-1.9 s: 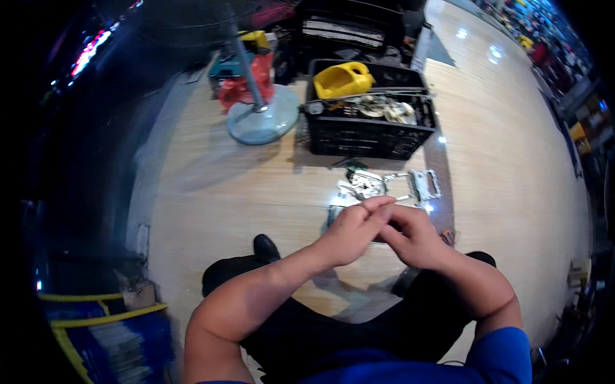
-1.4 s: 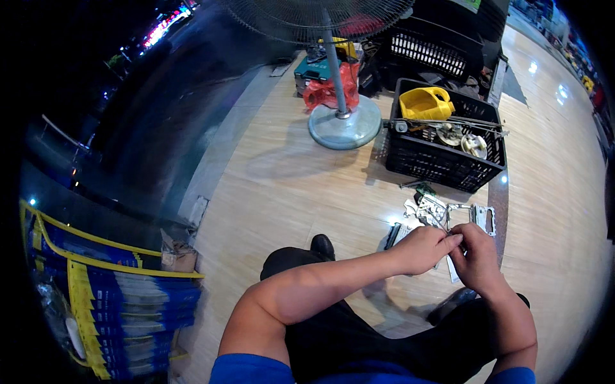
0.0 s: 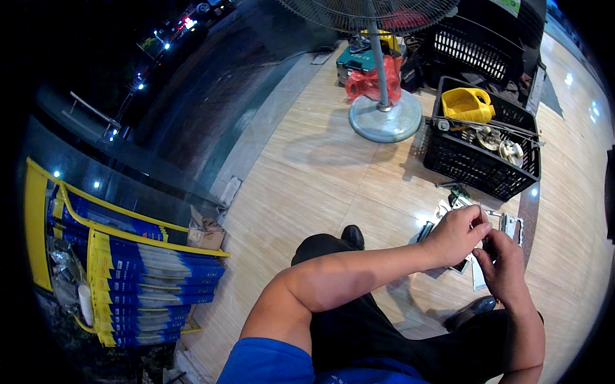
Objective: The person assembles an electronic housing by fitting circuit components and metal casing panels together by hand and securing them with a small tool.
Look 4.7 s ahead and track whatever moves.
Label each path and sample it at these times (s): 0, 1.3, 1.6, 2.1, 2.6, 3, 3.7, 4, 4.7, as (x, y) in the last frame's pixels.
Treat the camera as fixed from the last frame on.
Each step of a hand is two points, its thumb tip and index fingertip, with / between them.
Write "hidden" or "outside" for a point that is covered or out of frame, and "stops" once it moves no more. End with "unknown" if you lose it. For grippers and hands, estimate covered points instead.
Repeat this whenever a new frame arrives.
left hand: (487, 225)/(483, 226) (502, 244)/(481, 257) (499, 232)/(480, 256) (497, 235)/(487, 257) (485, 259)/(483, 263) (481, 262)/(479, 261) (491, 247)/(491, 238) (487, 236)/(488, 233) (485, 238)/(482, 238)
right hand: (476, 255)/(485, 239) (479, 293)/(473, 274) (484, 277)/(470, 259) (495, 243)/(507, 214) (483, 247)/(493, 221) (473, 253)/(480, 227) (482, 250)/(486, 227) (484, 249)/(490, 230) (494, 240)/(500, 238)

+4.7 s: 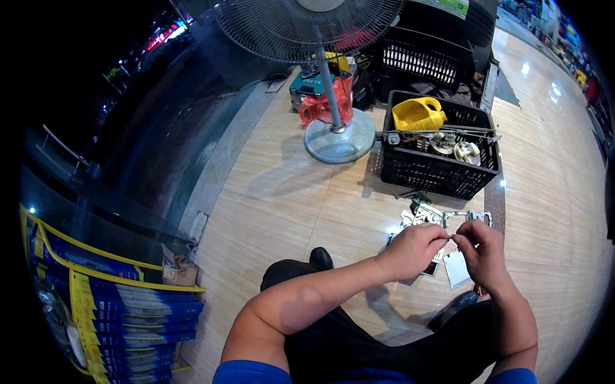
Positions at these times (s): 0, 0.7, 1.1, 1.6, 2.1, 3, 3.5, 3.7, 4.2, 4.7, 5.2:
small black-handled screwdriver: (450, 237) (451, 238) (452, 237) (451, 237) (448, 238) (446, 247) (448, 244) (464, 233) (439, 242) (445, 232) (454, 226)
left hand: (444, 240)/(443, 240) (439, 253)/(440, 242) (436, 252)/(437, 239) (433, 249)/(431, 240) (435, 250)/(433, 242) (437, 252)/(435, 245) (433, 257)/(432, 247) (407, 252)/(403, 240) (435, 244)/(433, 237) (412, 245)/(408, 239) (403, 253)/(403, 239)
right hand: (454, 240)/(461, 237) (461, 234)/(465, 234) (466, 231)/(469, 233) (466, 231)/(470, 233) (458, 238)/(463, 238) (450, 250)/(456, 246) (450, 245)/(457, 243) (463, 228)/(466, 226) (441, 247)/(446, 246) (450, 238)/(451, 235) (452, 235)/(457, 233)

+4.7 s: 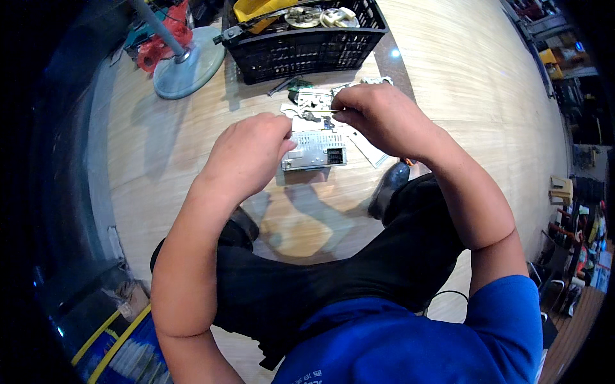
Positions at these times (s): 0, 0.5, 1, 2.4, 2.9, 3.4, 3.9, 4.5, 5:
small black-handled screwdriver: (329, 111) (346, 100) (349, 174) hidden hidden (362, 139) (342, 118) (348, 142) (332, 194)
metal car stereo housing: (314, 152) (314, 152) (314, 152) (314, 152) (314, 152) (314, 152) (314, 152) (306, 161) (302, 181)
left hand: (289, 145)/(281, 140) (282, 160)/(276, 142) (266, 165)/(260, 143) (264, 170)/(261, 145) (263, 163)/(258, 139) (265, 159)/(259, 135) (274, 156)/(264, 143) (262, 170)/(257, 145) (271, 164)/(263, 148)
right hand: (338, 117)/(340, 111) (348, 111)/(353, 108) (354, 179)/(356, 178) (347, 174)/(349, 166) (347, 175)/(349, 170) (363, 137)/(365, 140) (341, 126)/(340, 124) (340, 152)/(344, 153) (334, 201)/(333, 194)

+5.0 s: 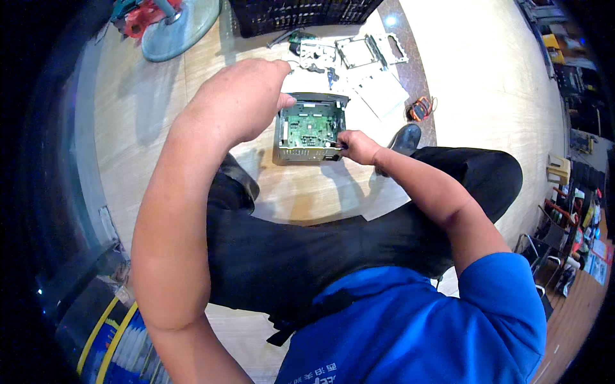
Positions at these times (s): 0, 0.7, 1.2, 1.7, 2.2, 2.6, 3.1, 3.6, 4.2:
small black-handled screwdriver: (338, 146) hidden hidden (391, 113) (387, 162) (382, 142) (403, 77) (433, 28) (448, 40)
left hand: (285, 97)/(275, 81) (287, 100)/(280, 75) (283, 109)/(278, 84) (267, 120)/(266, 92) (269, 115)/(272, 87) (267, 117)/(266, 89) (256, 121)/(257, 93) (260, 126)/(262, 96) (270, 122)/(271, 96)
right hand: (341, 154)/(340, 147) (341, 166)/(335, 159) (351, 130)/(349, 119) (394, 124)/(382, 101) (418, 172)/(397, 143) (416, 154)/(394, 125) (411, 86)/(393, 63) (430, 45)/(430, 40) (441, 49)/(447, 50)

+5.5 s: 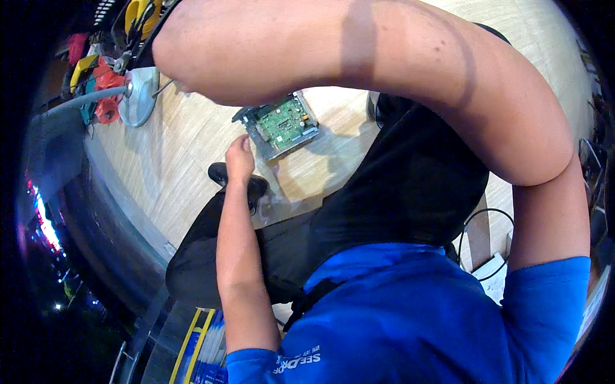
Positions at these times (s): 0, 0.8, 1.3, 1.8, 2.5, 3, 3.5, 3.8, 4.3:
small black-handled screwdriver: (163, 87) (169, 84) (173, 81) (172, 70) (193, 80) (215, 68) (229, 53) (235, 33) (337, 62)
metal car stereo housing: (281, 125) (278, 120) (279, 123) (276, 118) (269, 111) (268, 106) (268, 106) (262, 109) (262, 109)
left hand: (248, 140)/(247, 136) (291, 152)/(285, 149) (292, 151)/(288, 148) (288, 147)/(286, 145) (254, 109)/(252, 115) (248, 101)/(248, 103) (247, 103)/(244, 99) (194, 81)/(191, 74) (173, 147)/(160, 127)
right hand: (218, 73)/(201, 77) (204, 70)/(192, 70) (226, 66)/(211, 67) (237, 57)/(223, 59) (250, 66)/(243, 65) (229, 80)/(243, 64) (239, 67)/(253, 52) (247, 37)/(247, 29) (341, 77)/(345, 76)

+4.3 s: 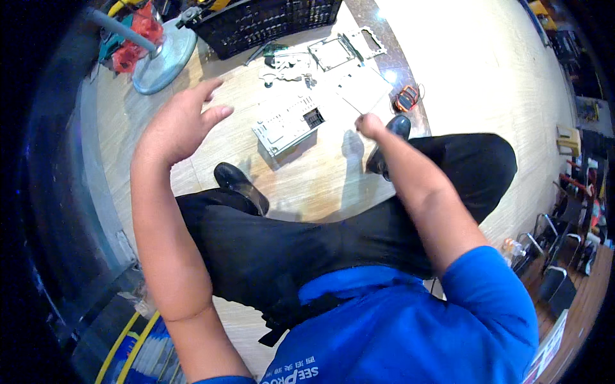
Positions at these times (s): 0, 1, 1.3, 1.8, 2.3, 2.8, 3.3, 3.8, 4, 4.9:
small black-handled screwdriver: (357, 110) hidden hidden hidden hidden (348, 128) (348, 126) (342, 74) (288, 18) (304, 18)
left hand: (222, 107)/(213, 83) (211, 115)/(209, 91) (217, 110)/(211, 86) (214, 105)/(208, 80) (215, 104)/(213, 78) (220, 99)/(216, 74) (223, 95)/(217, 72) (232, 72)/(229, 61) (256, 38)/(262, 39) (271, 23)/(286, 40)
right hand: (356, 124)/(358, 124) (325, 111)/(326, 110) (332, 107)/(335, 108) (346, 119)/(348, 121) (343, 121)/(343, 126) (342, 116)/(343, 121) (342, 113)/(343, 118) (332, 60)/(331, 69) (291, 35)/(293, 38) (288, 30)/(283, 32)

